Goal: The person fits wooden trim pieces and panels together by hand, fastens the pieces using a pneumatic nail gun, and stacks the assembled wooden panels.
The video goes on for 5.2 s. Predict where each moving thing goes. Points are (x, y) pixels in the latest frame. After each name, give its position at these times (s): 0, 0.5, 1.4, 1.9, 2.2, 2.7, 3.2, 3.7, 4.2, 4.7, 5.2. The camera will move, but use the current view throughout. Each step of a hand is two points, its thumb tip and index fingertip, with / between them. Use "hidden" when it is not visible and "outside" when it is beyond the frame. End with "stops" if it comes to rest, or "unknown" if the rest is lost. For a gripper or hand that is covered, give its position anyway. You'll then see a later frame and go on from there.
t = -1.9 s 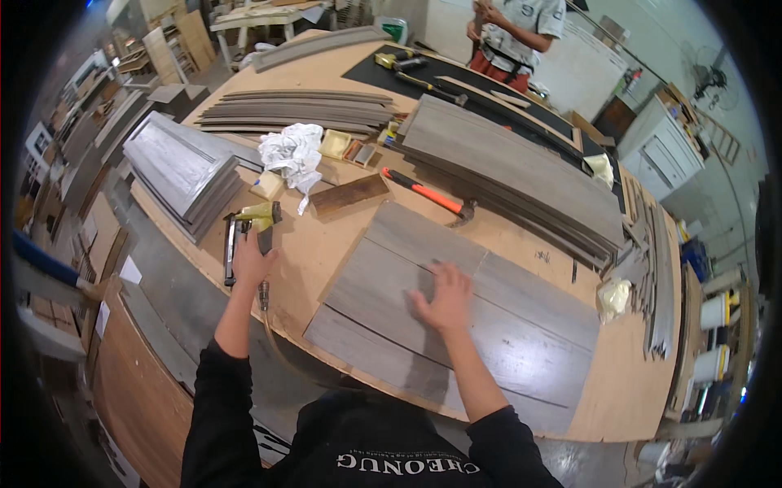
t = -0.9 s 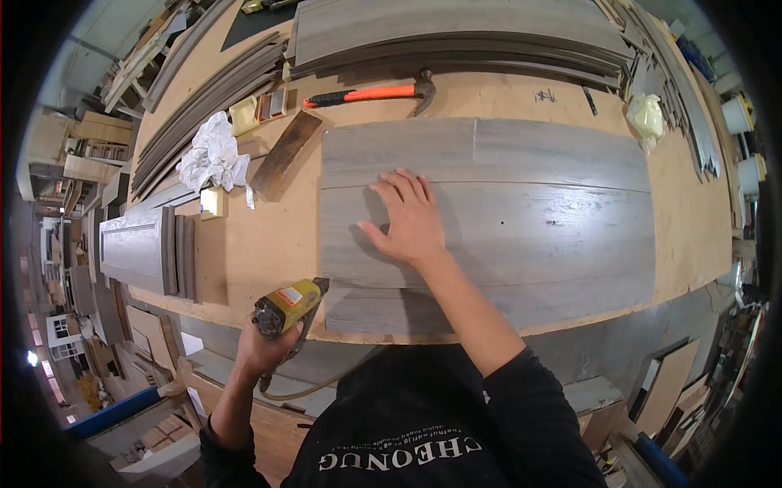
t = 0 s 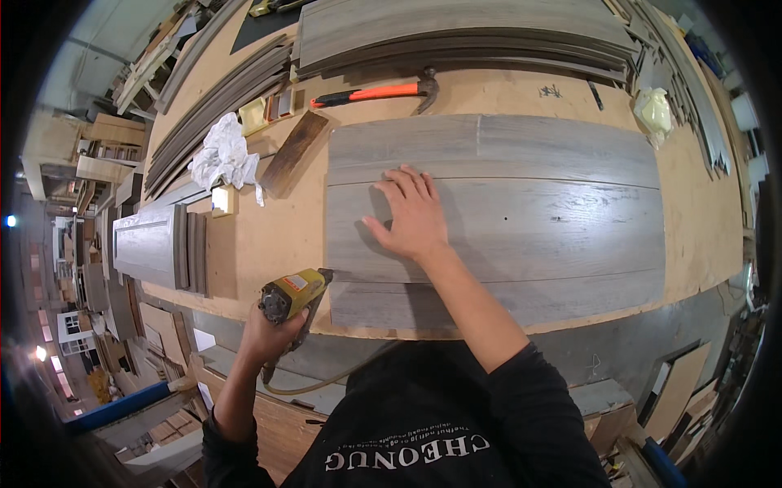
yellow pneumatic nail gun: (295, 300) (286, 269) (291, 201) (294, 199) (292, 189) (296, 186) (370, 291) (402, 306) (394, 308) (381, 312) (384, 316)
gray framed wooden door panel: (499, 229) (499, 229) (499, 229) (499, 229) (499, 229) (499, 229) (499, 229) (496, 226) (495, 228) (472, 225) (425, 233)
left hand: (302, 314)/(297, 303) (293, 273)/(294, 274) (296, 206)/(292, 206) (300, 205)/(295, 205) (297, 195)/(292, 197) (301, 197)/(293, 197) (371, 308)/(362, 287) (403, 324)/(390, 308) (392, 324)/(382, 303) (380, 324)/(369, 310) (387, 330)/(369, 314)
right hand: (371, 219)/(382, 186) (464, 191)/(476, 157) (514, 190)/(532, 160) (515, 190)/(532, 160) (514, 190)/(532, 161) (511, 188)/(529, 159) (532, 199)/(550, 162) (640, 227)/(652, 215) (645, 226)/(649, 217) (620, 222)/(626, 213) (561, 222)/(574, 213)

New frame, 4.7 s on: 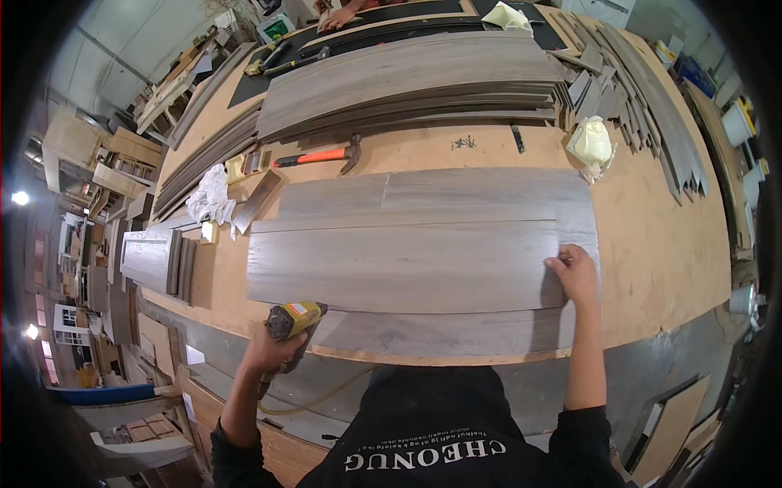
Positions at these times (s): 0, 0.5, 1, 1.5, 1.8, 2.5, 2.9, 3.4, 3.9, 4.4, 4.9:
yellow pneumatic nail gun: (295, 323) (296, 327) (288, 327) (344, 325) (349, 322) (427, 310) (420, 313) (436, 303) (436, 241) (442, 248) (439, 240)
gray framed wooden door panel: (391, 266) (340, 269) (339, 271) (348, 266) (359, 263) (384, 259) (381, 255) (386, 253) (389, 261) (392, 249) (392, 249)
left hand: (299, 335)/(295, 324) (303, 340)/(295, 328) (295, 335)/(291, 331) (347, 342)/(339, 327) (352, 340)/(345, 325) (429, 332)/(418, 316) (420, 336)/(414, 315) (438, 326)/(427, 307) (440, 262)/(424, 252) (447, 268)/(433, 257) (446, 260)/(431, 249)
right hand: (549, 263)/(559, 253) (471, 264)/(489, 256) (472, 265)/(490, 254) (480, 263)/(486, 251) (477, 263)/(483, 250) (465, 262)/(472, 247) (462, 262)/(469, 246) (463, 263)/(470, 247) (472, 264)/(483, 245) (468, 276)/(483, 238) (466, 267)/(482, 229)

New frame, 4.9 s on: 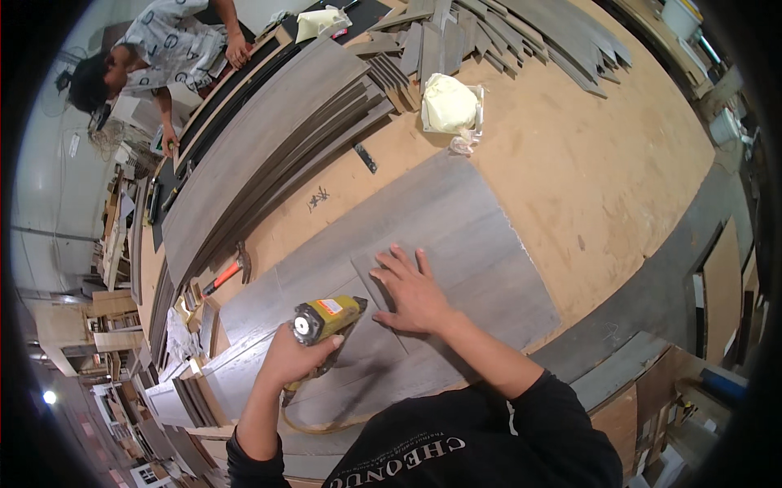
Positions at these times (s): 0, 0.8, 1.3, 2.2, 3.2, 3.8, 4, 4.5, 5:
yellow pneumatic nail gun: (328, 320) (317, 291) (309, 288) (246, 356) (231, 385) (248, 365) (255, 359) (229, 381) (231, 378)
gray framed wooden door panel: (281, 356) (281, 356) (281, 356) (253, 378) (314, 361) (324, 357) (326, 356) stops
left hand: (338, 338)/(329, 327) (336, 305)/(325, 304) (329, 298)/(321, 301) (264, 345)/(264, 347) (248, 369)/(249, 365) (268, 355)/(269, 360) (276, 358)/(269, 358) (235, 366)/(236, 361) (238, 365)/(240, 366)
right hand: (381, 315)/(378, 271) (369, 298)/(367, 251) (372, 298)/(368, 252) (303, 315)/(295, 299) (375, 288)/(373, 275) (317, 321)/(315, 311) (322, 318)/(320, 307) (320, 317)/(321, 304) (331, 309)/(319, 290)

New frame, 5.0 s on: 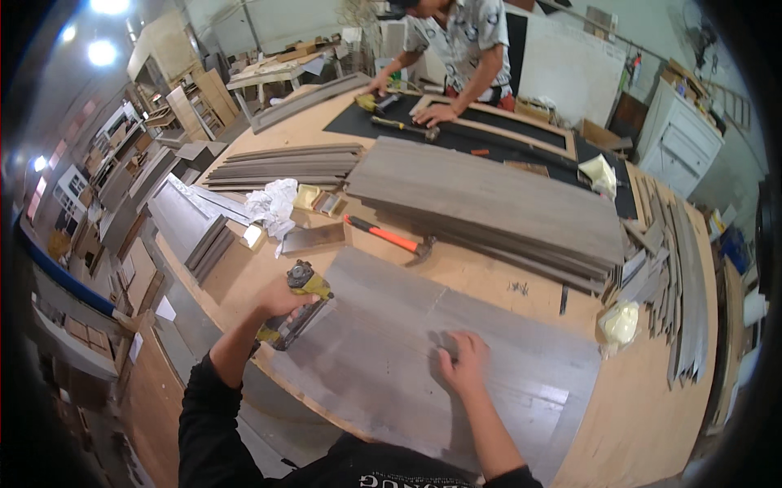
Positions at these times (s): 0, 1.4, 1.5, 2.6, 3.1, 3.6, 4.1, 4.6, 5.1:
yellow pneumatic nail gun: (301, 300) (227, 283) stops
gray framed wooden door panel: (403, 370) (394, 368) (402, 369) (369, 394) (426, 394) (458, 380) (454, 367) (404, 349) (406, 344)
left hand: (314, 297)/(309, 296) (271, 291)/(280, 302) (272, 296)/(279, 307) (266, 316)/(294, 312) (301, 295)/(321, 299) (327, 277)/(345, 273) (269, 294)/(283, 302) (280, 273)/(300, 291) (305, 299)/(308, 295)
right hand: (442, 352)/(453, 334) (644, 395)/(646, 385) (645, 404)/(653, 389) (362, 410)/(400, 405) (369, 420)/(372, 402) (616, 444)/(623, 450) (625, 439)/(624, 430) (636, 436)/(632, 429) (574, 422)/(584, 428)

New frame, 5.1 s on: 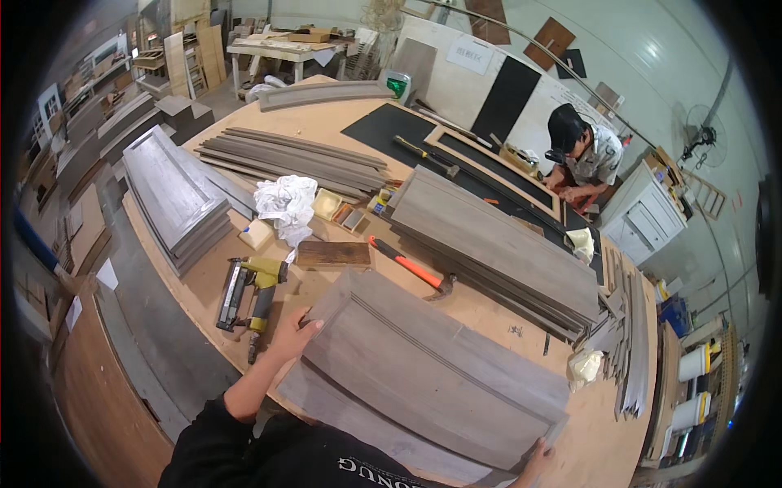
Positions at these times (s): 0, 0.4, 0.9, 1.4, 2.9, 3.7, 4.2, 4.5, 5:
gray framed wooden door panel: (422, 372) (383, 380) (213, 252) (171, 190) (219, 180) hidden hidden hidden hidden
plain gray wooden panel: (503, 242) (503, 242) (503, 242) (503, 242) (503, 247) (502, 420) (467, 420) (479, 409) (531, 438)
left hand: (318, 318)/(316, 313) (270, 306)/(270, 304) (200, 244)/(163, 233) (196, 231)/(174, 218) (421, 233)/(437, 218) (333, 328)/(346, 323) (349, 414)/(381, 386) (368, 414)/(399, 384) (434, 413)/(452, 384)
right hand: (543, 438)/(548, 443) (523, 445)/(528, 449) (339, 344)/(355, 336) (333, 344)/(338, 335) (404, 387)/(407, 384) (454, 423)/(448, 415) (447, 463)/(477, 459) (458, 449)/(487, 447) (429, 463)/(456, 450)

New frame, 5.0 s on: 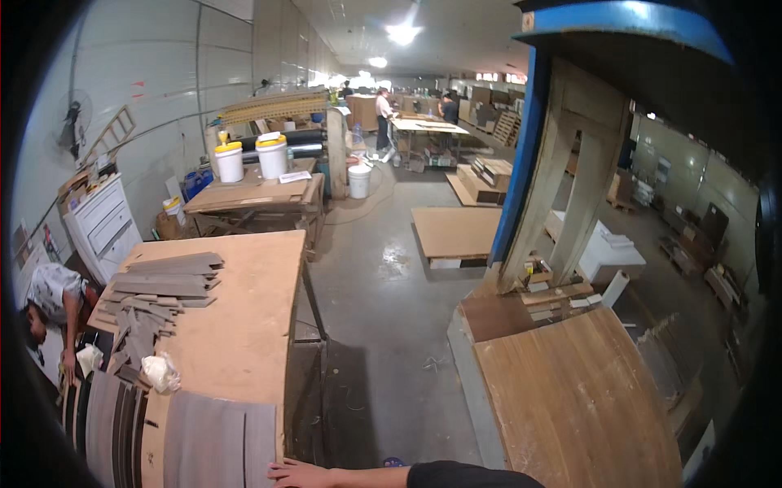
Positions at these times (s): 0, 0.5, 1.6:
left hand: outside (295, 401)/(273, 387) (204, 308)/(181, 306)
right hand: outside/(273, 485) (358, 383)/(356, 378) (278, 288)/(275, 289)

